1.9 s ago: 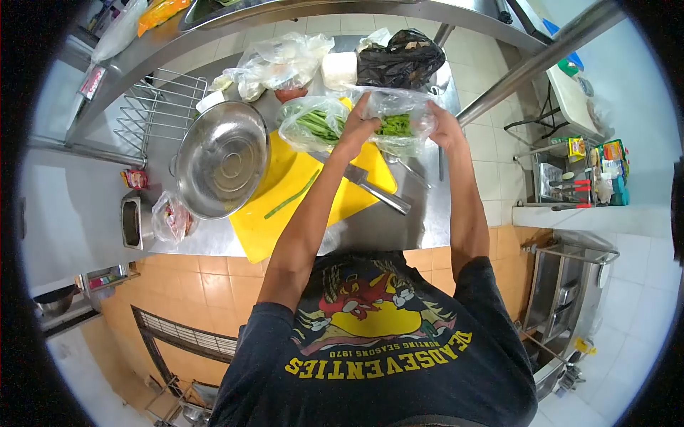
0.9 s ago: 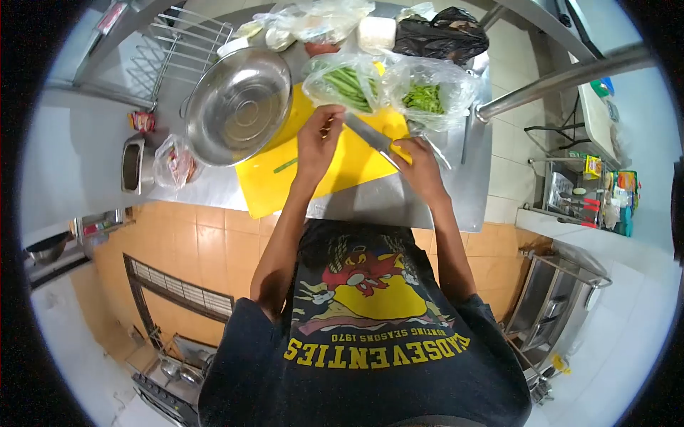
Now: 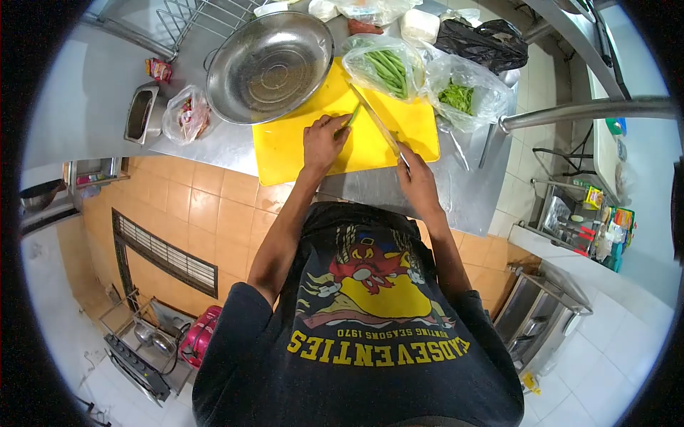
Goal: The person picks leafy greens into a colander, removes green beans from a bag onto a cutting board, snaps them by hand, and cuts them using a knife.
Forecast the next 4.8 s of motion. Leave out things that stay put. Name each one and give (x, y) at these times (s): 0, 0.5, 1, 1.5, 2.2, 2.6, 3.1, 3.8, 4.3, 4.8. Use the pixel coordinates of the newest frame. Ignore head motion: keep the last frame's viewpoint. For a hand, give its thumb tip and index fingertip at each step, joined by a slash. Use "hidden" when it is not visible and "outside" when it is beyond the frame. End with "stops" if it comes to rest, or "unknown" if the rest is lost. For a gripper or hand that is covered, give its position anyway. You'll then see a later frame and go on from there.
steel kitchen knife: (385, 130) (373, 139) (373, 143) (374, 145) (376, 153) (369, 144) (367, 143) (369, 143) (377, 164) (383, 149)
right hand: (400, 162)/(401, 145) (388, 169)/(387, 149) (387, 174)/(387, 151) (387, 176)/(388, 154) (389, 180)/(390, 163) (380, 173)/(382, 155) (375, 169)/(378, 150) (377, 170)/(380, 148) (386, 188)/(389, 169) (391, 183)/(395, 164)

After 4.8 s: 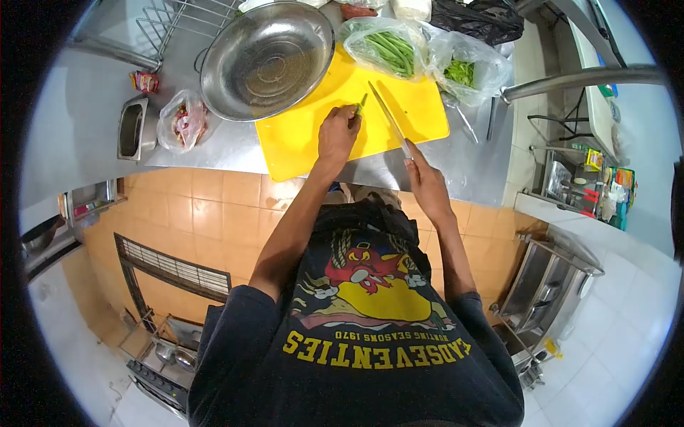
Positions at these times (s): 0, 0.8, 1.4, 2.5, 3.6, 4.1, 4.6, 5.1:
steel kitchen knife: (398, 130) (393, 130) (413, 115) (412, 104) stops
single green bean: (353, 121) (347, 121) (356, 134) (372, 116) (372, 135) (367, 141) (376, 144) (372, 133)
left hand: (358, 119)/(354, 111) (355, 116)/(347, 109) (358, 124)/(357, 115) (371, 126)/(369, 115) (372, 114)/(371, 109) (369, 116)/(371, 112) (369, 114)/(372, 111) (358, 102)/(366, 100)
right hand: (409, 163)/(409, 144) (411, 161)/(408, 141) (419, 140)/(420, 121) (379, 112)/(379, 111) (380, 109)/(383, 105) stops

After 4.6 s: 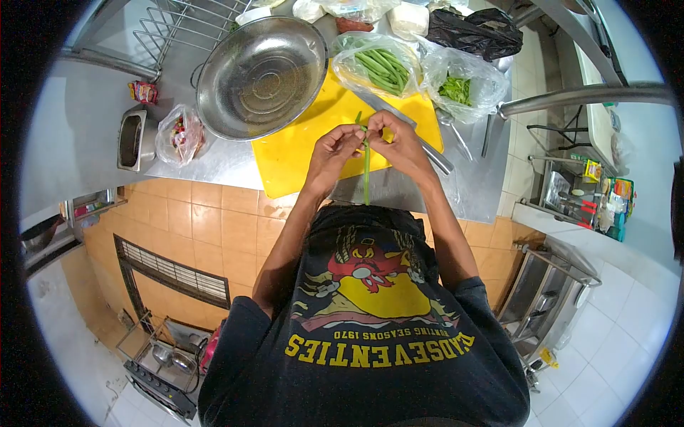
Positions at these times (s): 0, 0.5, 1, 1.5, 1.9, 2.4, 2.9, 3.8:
steel kitchen knife: (404, 125) (404, 125) (404, 125) (404, 125) (404, 125) (404, 125) (404, 124) (391, 145)
single green bean: (367, 167) (363, 155) (358, 152) (370, 155) (362, 138) (352, 117) (330, 124) (335, 133)
left hand: (360, 136)/(363, 132) (349, 125)/(358, 121) (360, 134)/(362, 128) (360, 130)/(364, 125) (332, 112)/(339, 106) (341, 115)/(345, 103) (332, 129)/(330, 119) (338, 133)/(337, 123)
right hand: (368, 136)/(372, 133) (369, 135)/(374, 128) (368, 133)/(373, 127) (366, 132)/(378, 127) (385, 127)/(388, 125) (366, 134)/(367, 128) (416, 146)/(422, 130) (412, 183)/(411, 161)

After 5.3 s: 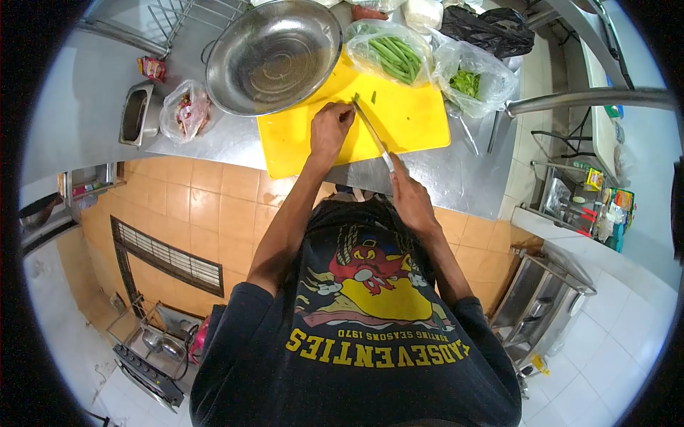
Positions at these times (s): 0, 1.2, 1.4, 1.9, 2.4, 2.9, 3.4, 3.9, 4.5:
right hand: (394, 176)/(395, 157) (387, 172)/(390, 151) (385, 162)/(387, 142) (396, 170)/(399, 149) (390, 177)/(393, 155) (391, 180)/(394, 161) (387, 174)/(390, 155) (388, 176)/(391, 157) (391, 172)/(392, 152)

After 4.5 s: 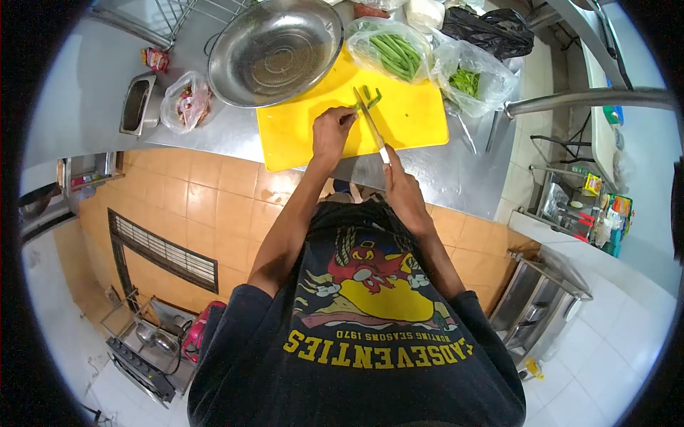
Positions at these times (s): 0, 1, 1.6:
steel kitchen knife: (376, 135) (376, 142) (366, 124)
right hand: (388, 167)/(390, 147) (385, 176)/(390, 156) (373, 155)/(376, 135)

